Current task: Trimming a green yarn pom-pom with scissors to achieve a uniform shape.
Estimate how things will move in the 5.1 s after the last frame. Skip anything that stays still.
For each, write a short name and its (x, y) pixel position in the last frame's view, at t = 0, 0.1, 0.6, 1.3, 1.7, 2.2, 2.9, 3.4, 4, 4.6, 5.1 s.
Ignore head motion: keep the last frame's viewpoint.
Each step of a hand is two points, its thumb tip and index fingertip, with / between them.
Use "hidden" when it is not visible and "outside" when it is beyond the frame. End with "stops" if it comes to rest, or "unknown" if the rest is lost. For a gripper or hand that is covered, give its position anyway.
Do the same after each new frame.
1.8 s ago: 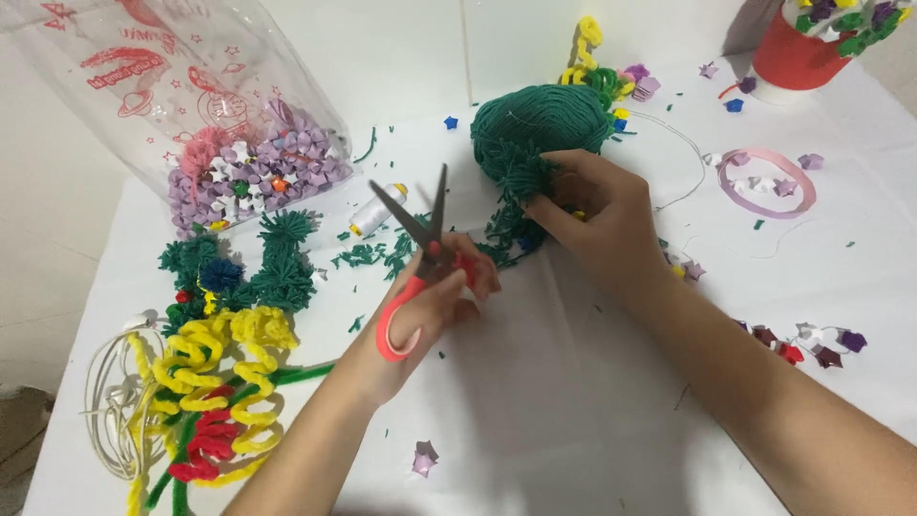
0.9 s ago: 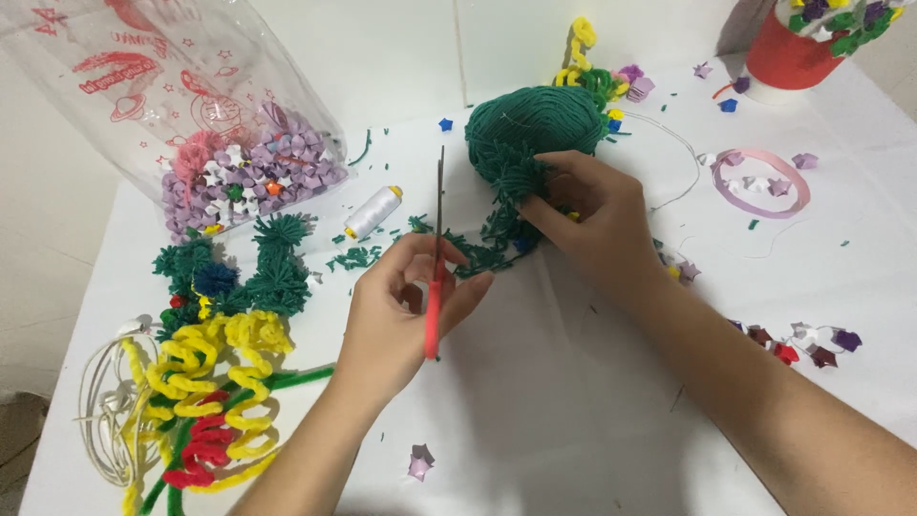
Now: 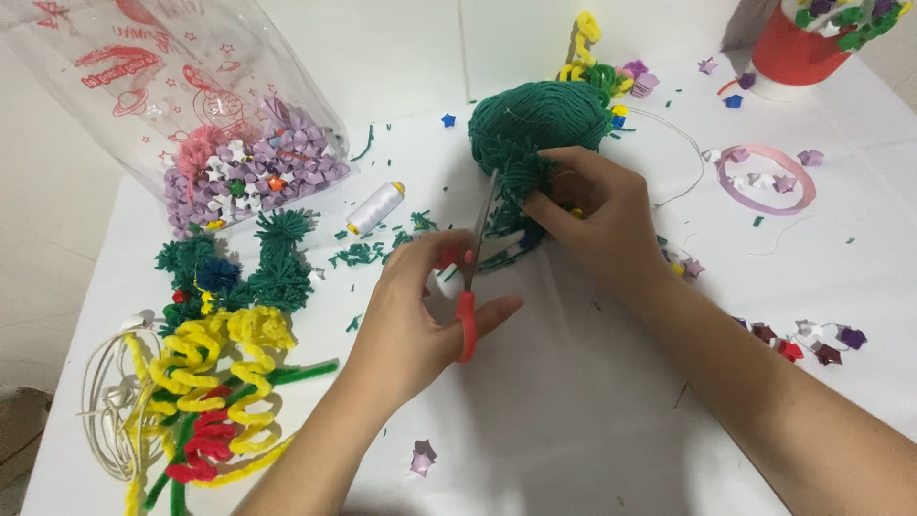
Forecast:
red-handled scissors: (470, 261) (473, 252) (453, 232) (428, 226) (444, 234) (447, 243) (465, 258) (461, 249) (382, 200) (385, 189) (414, 196)
left hand: (513, 309)/(479, 250) (510, 307)/(488, 246) (500, 293)/(493, 233) (443, 290)/(485, 231) (412, 253)/(493, 266) (420, 283)/(444, 302) (459, 303)/(450, 340) (449, 294)/(494, 290) (441, 264)/(415, 188) (420, 236)/(412, 187) (442, 257)/(433, 201)
right hand: (528, 200)/(534, 162) (525, 199)/(535, 161) (525, 198)/(530, 161) (524, 199)/(533, 160) (523, 197)/(531, 158) (526, 195)/(514, 162) (532, 202)/(512, 163) (528, 201)/(523, 166) stops

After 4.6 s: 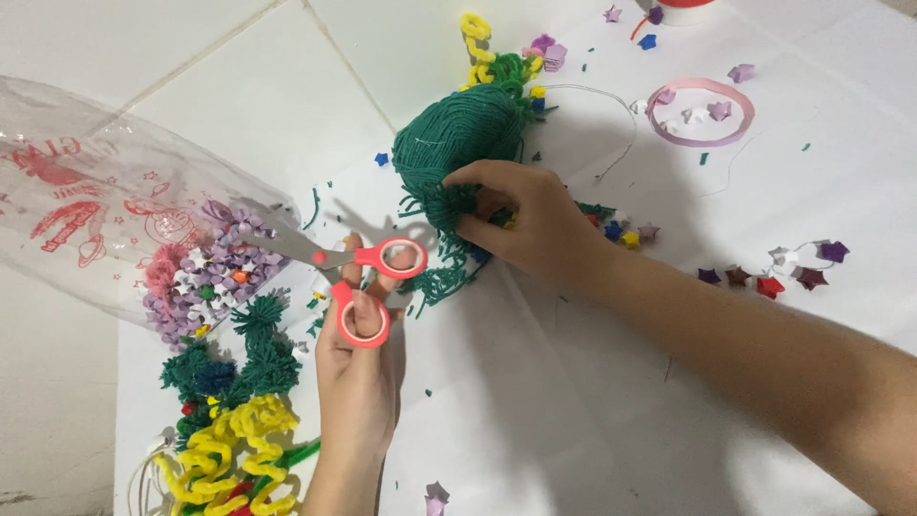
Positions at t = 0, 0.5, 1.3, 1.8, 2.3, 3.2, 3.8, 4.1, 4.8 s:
red-handled scissors: (321, 258) (350, 255) (381, 253) (375, 258) (387, 256) (388, 265) (407, 264) (396, 248) (386, 256)
green yarn pom-pom: (447, 204) (447, 204) (448, 205) (447, 204) (441, 201) (444, 196) (461, 162) stops
left hand: (361, 294)/(354, 241) (389, 306)/(376, 248) (405, 312)/(409, 266) (406, 309)/(390, 264) (406, 317)/(414, 268) (422, 318)/(420, 263) (432, 352)/(431, 253) (403, 345)/(417, 248) (446, 350)/(412, 247)
right hand: (460, 224)/(446, 190) (459, 226)/(445, 190) (458, 225)/(446, 191) (461, 222)/(445, 191) (461, 217)/(436, 176) (460, 214)/(448, 182) (458, 189)/(462, 182) stops

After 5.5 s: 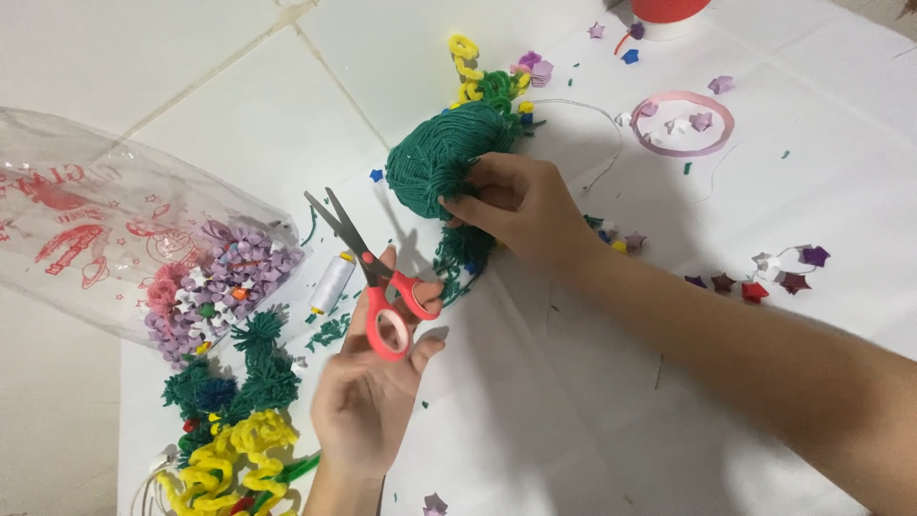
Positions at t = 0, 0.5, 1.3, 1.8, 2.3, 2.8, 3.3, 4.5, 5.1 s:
red-handled scissors: (368, 261) (384, 290) (401, 296) (401, 292) (406, 308) (418, 305) (421, 300) (429, 293) (435, 289)
green yarn pom-pom: (450, 176) (451, 175) (454, 172) (452, 171) (443, 190) (437, 212) stops
left hand: (370, 345)/(393, 262) (395, 360)/(418, 273) (404, 357)/(432, 288) (435, 340)/(431, 277) (386, 374)/(448, 300) (413, 351)/(455, 304) (425, 338)/(451, 303) (440, 334)/(455, 292) (450, 326)/(469, 345)
right hand: (446, 203)/(450, 198) (447, 203)/(450, 196) (449, 190)/(465, 199) (448, 193)/(457, 197) (453, 210)/(441, 181) (453, 221)/(432, 194) (457, 214)/(429, 190) (453, 218)/(429, 202) (453, 221)/(432, 197)

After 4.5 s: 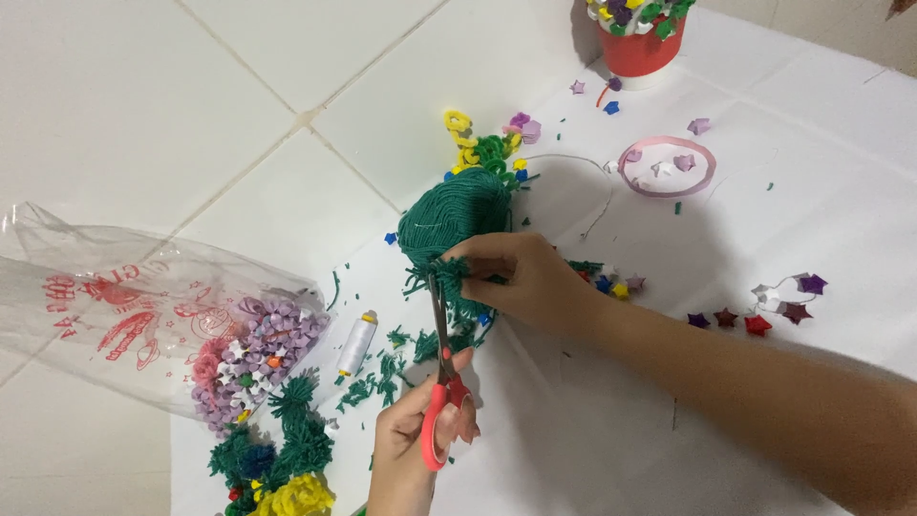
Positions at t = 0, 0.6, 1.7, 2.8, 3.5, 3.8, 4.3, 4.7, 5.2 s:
red-handled scissors: (444, 357) (450, 352) (382, 402) (346, 390) (387, 394) (388, 390) (369, 398) (333, 388) (369, 370)
left hand: (457, 398)/(470, 351) (465, 389)/(487, 403) (444, 478)/(350, 341) (405, 379)/(278, 363) (475, 418)/(307, 350) (464, 404)/(312, 342) (429, 379)/(355, 332) (407, 383)/(347, 381) (369, 366)/(416, 389)

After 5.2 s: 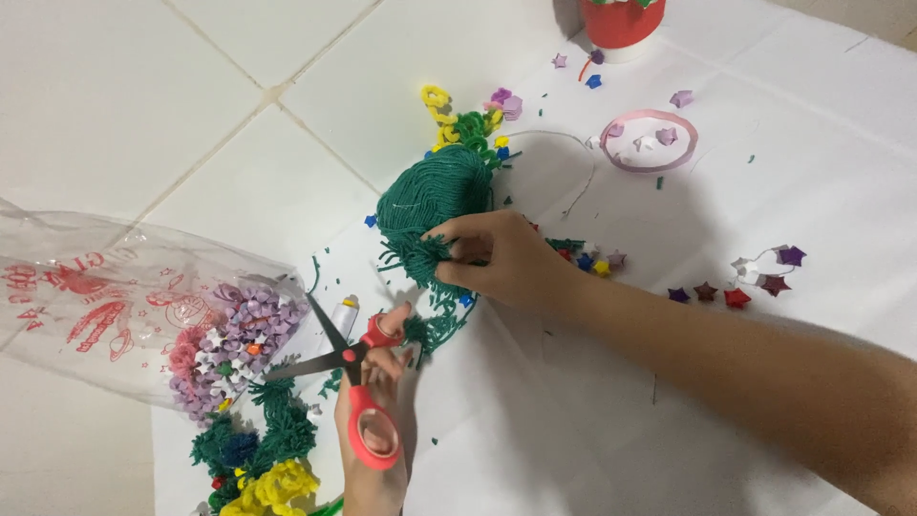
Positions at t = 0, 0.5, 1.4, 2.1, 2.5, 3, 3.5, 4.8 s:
red-handled scissors: (350, 355) (305, 350) (315, 321) (326, 321) (320, 326) (298, 361) (308, 382) (404, 365)
left hand: (350, 351)/(398, 373) (316, 397)/(332, 349) (370, 356)/(350, 336) (370, 425)/(365, 354) (361, 372)/(370, 356) (373, 358)/(327, 360) (389, 348)/(366, 335) (451, 391)/(400, 372)

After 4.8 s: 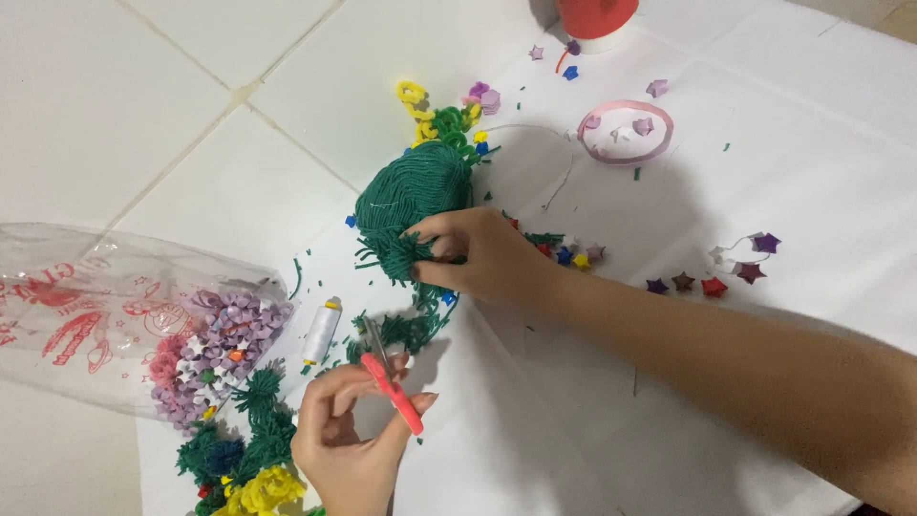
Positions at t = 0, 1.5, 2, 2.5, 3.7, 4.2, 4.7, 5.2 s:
red-handled scissors: (384, 367) (304, 365) (319, 384) (364, 356) (387, 348) (397, 352) stops
left hand: (432, 391)/(380, 374) (370, 368)/(334, 338) (391, 361)/(386, 344) (422, 379)/(416, 365) (416, 383)/(405, 429) (420, 391)/(413, 429) (419, 390)/(409, 433) (420, 394)/(413, 425)
right hand: (409, 272)/(400, 248) (415, 270)/(403, 247) (413, 271)/(405, 249) (415, 268)/(403, 243) (426, 254)/(392, 241) (430, 243)/(391, 234) (428, 251)/(390, 243) (421, 253)/(385, 245)

